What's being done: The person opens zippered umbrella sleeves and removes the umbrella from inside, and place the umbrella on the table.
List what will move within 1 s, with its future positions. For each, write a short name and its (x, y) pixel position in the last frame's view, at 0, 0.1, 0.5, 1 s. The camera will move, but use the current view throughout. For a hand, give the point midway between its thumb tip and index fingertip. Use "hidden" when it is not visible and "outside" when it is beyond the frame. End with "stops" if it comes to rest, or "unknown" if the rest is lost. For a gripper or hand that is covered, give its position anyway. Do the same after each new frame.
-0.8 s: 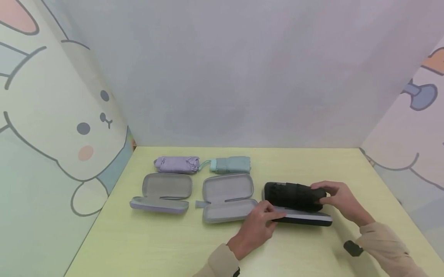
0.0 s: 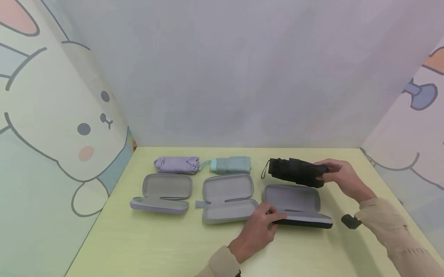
black folded umbrella: (297, 172) (295, 170) (289, 168) (286, 165)
right hand: (321, 174) (319, 171) (311, 167) (307, 164)

